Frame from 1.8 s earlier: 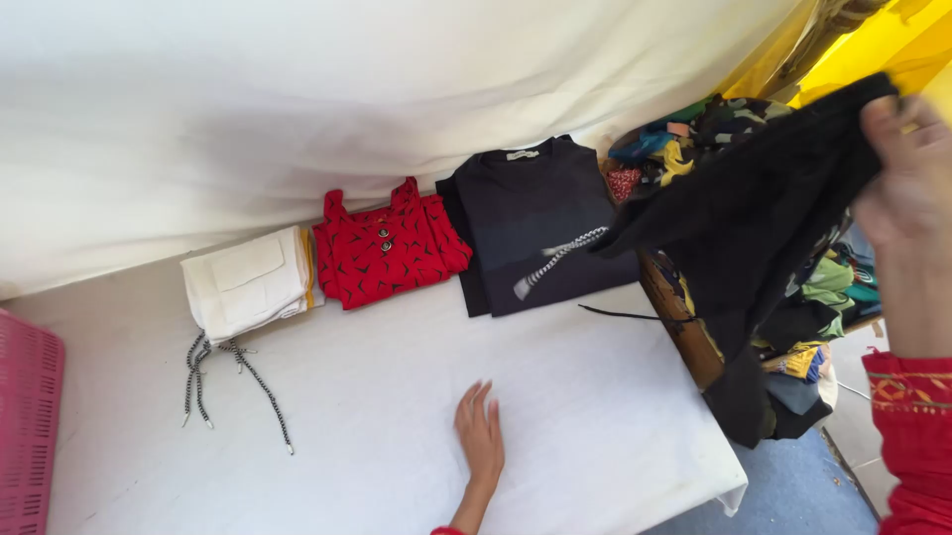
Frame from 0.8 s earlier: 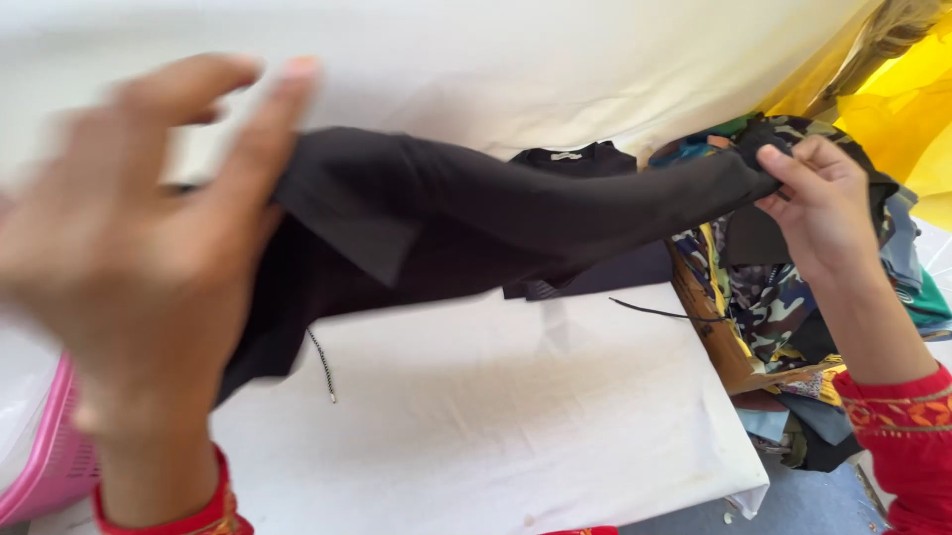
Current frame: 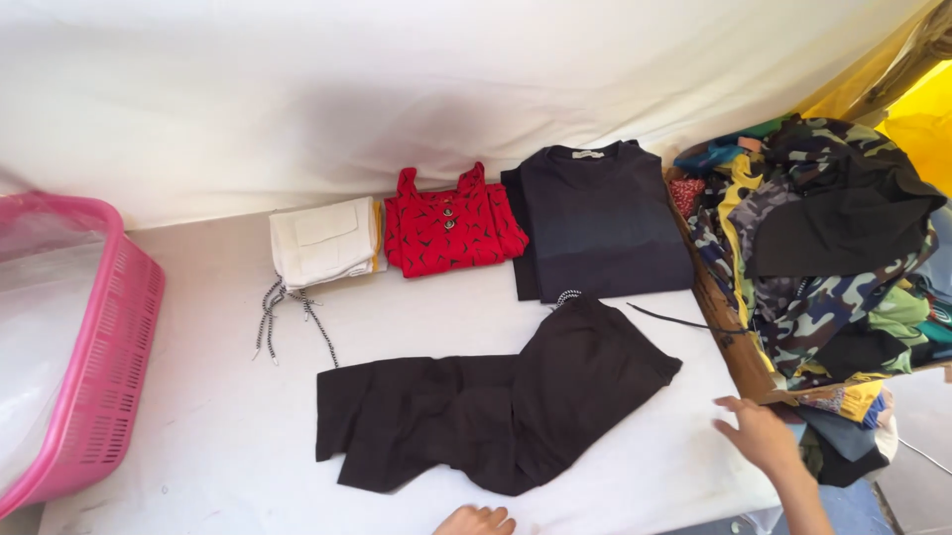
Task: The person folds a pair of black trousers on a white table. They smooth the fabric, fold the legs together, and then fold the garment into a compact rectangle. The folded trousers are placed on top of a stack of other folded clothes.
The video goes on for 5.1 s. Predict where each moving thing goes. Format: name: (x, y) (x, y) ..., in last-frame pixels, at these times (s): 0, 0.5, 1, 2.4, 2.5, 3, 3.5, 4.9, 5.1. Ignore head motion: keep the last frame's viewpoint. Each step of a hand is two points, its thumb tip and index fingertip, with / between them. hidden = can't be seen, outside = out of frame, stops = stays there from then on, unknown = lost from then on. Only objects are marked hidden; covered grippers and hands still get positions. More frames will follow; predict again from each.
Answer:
black drawstring trousers: (506, 409) (497, 405) (491, 425) (547, 374) (545, 372) (535, 373) (530, 342) (512, 361) (512, 361)
left hand: (504, 523)/(504, 514) (371, 431)/(361, 426) (296, 478)/(279, 478) (308, 508)/(281, 513) (308, 505)/(289, 507) (259, 504)/(250, 518) (268, 461)/(230, 433) (474, 446)/(458, 413) (415, 449)/(397, 417)
right hand: (716, 420)/(719, 401) (601, 349)/(620, 318) (675, 397)/(679, 381) (671, 381)/(673, 386) (678, 365)/(676, 368) (695, 383)/(698, 385) (715, 303)/(721, 309) (506, 448)/(503, 409) (520, 412)/(523, 384)

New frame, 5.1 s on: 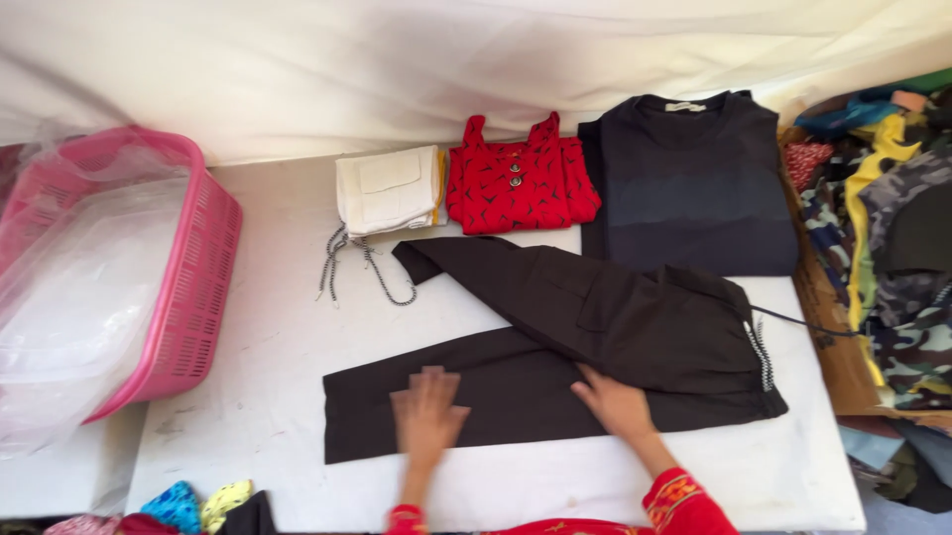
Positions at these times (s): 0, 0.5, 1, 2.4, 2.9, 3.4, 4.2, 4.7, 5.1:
black drawstring trousers: (565, 349) (565, 349) (565, 349) (555, 366) (545, 371) (548, 378) (549, 394) (553, 385) (549, 376)
left hand: (462, 408)/(447, 376) (428, 393)/(413, 368) (430, 386)/(412, 358) (431, 334)/(428, 326) (382, 375)/(384, 367) (350, 410)/(358, 387) (332, 422)/(325, 415) (332, 388)/(330, 383) (449, 396)/(429, 373)
right hand: (571, 390)/(577, 361) (554, 389)/(557, 358) (515, 360)/(529, 335) (716, 376)/(714, 352) (759, 385)/(757, 376) (759, 397)/(754, 381) (753, 373)/(759, 359) (647, 307)/(651, 302) (567, 372)/(578, 337)

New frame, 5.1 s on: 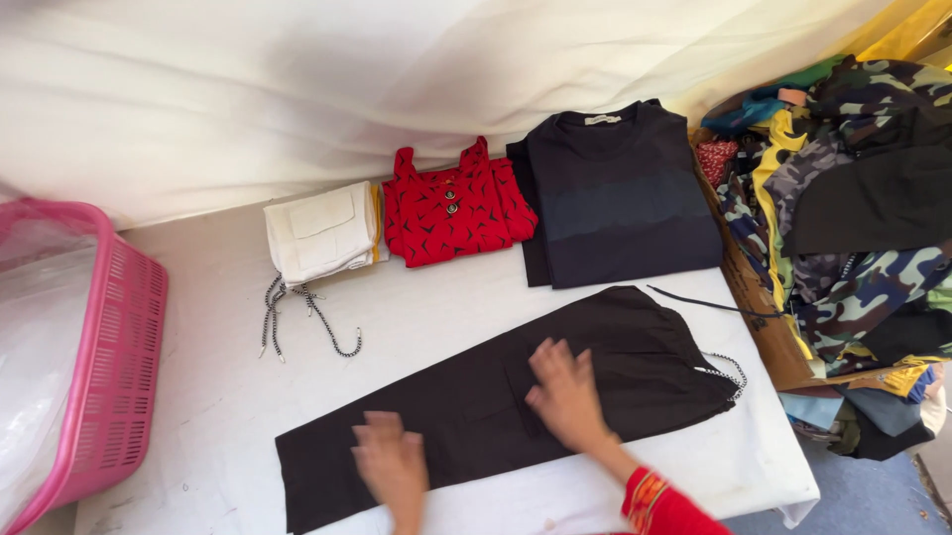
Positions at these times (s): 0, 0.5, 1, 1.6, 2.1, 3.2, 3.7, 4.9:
black drawstring trousers: (513, 401) (513, 401) (522, 405) (552, 397) (542, 355) (518, 414) stops
left hand: (417, 438)/(392, 417) (337, 492)/(306, 474) (309, 491)/(286, 502) (241, 477)/(214, 472) (268, 449)/(250, 430) (296, 443)/(289, 450) (497, 445)/(477, 404) (332, 481)/(300, 470)
right hand: (531, 394)/(536, 356) (634, 378)/(642, 341) (714, 382)/(725, 400) (800, 309)/(803, 280) (786, 326)/(779, 317) (629, 318)/(625, 311) (542, 399)/(543, 361) (620, 396)/(643, 359)

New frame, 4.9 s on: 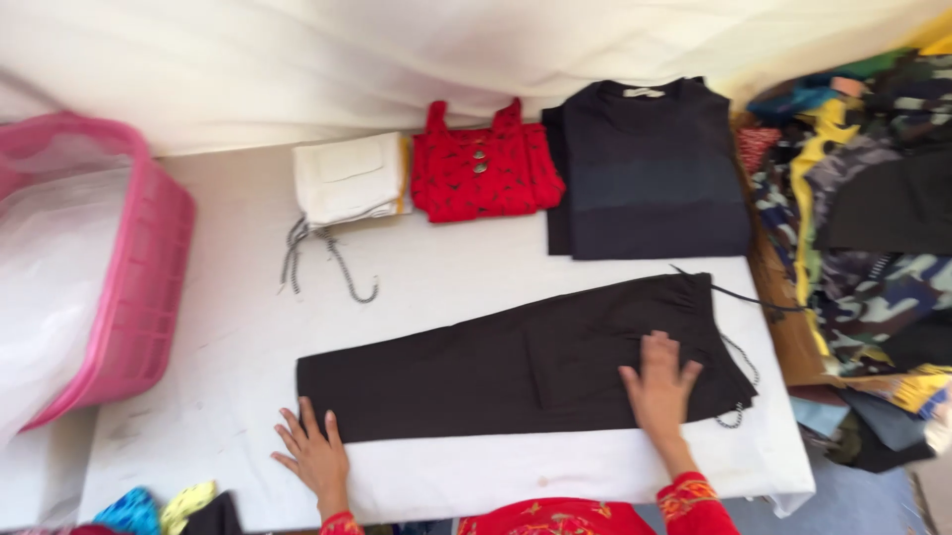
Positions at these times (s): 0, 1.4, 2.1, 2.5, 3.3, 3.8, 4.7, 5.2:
black drawstring trousers: (528, 369) (548, 368) (554, 367) (554, 360) (600, 352) (601, 358) (528, 369) (527, 371)
left hand: (329, 410)/(300, 396) (399, 401)/(398, 369) (391, 393)/(369, 374) (388, 400)/(374, 400) (529, 396)/(515, 359) (484, 372)/(469, 367) (554, 389)/(547, 364) (540, 417)/(522, 378)
right hand: (619, 367)/(648, 335) (628, 370)/(659, 342) (630, 368)/(661, 339) (538, 375)/(546, 350) (567, 349)/(588, 323) (534, 369)/(558, 330) (570, 360)/(565, 348) (561, 360)/(584, 324)

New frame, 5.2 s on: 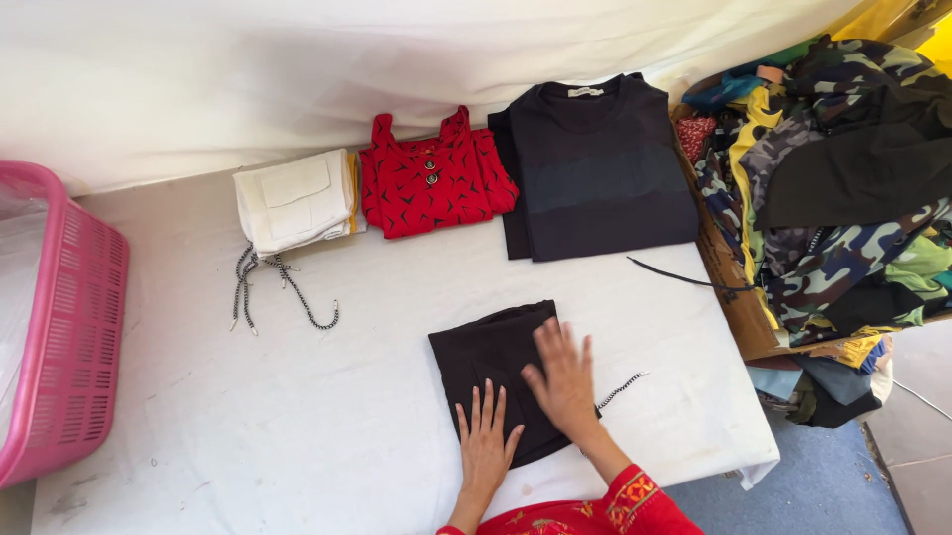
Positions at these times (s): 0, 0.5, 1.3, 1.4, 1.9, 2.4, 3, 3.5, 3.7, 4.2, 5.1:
black drawstring trousers: (503, 379) (509, 383) (493, 319) (490, 323) (483, 325) (487, 347) (485, 362) (487, 364) (487, 364) (483, 366) (295, 206)
left hand: (520, 423)/(499, 387) (477, 398)/(451, 378) (543, 375)/(523, 334) (550, 409)/(535, 369) (487, 384)/(448, 366) (458, 399)/(418, 381) (517, 417)/(510, 395) (460, 359)/(446, 334) (442, 373)/(415, 358) (448, 390)/(435, 383) (229, 240)/(209, 223)
right hand: (534, 364)/(552, 326) (554, 347)/(577, 321) (557, 330)/(573, 322) (556, 323)/(595, 308) (543, 311)/(556, 283) (548, 353)/(563, 352) (547, 385)/(551, 381) (545, 385)/(549, 380) (547, 383)/(552, 378) (537, 384)/(559, 361) (340, 215)/(361, 184)

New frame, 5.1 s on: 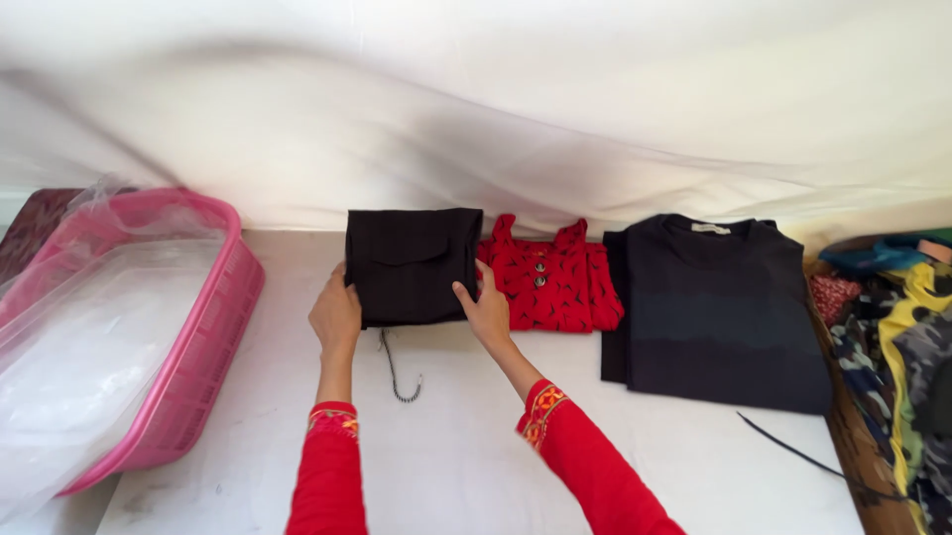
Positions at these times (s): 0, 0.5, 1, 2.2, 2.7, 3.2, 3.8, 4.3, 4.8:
black drawstring trousers: (943, 383) (943, 383) (943, 383) (943, 383) (943, 383) (943, 383) (943, 383) outside (817, 396)
left hand: (357, 288)/(345, 269) (423, 323)/(421, 283) (454, 281)/(429, 245) (471, 270)/(449, 243) unknown
right hand: (458, 288)/(483, 264) (482, 394)/(486, 366) (483, 388)/(488, 361) (484, 387)/(490, 360) (499, 390)/(499, 364) outside outside outside outside

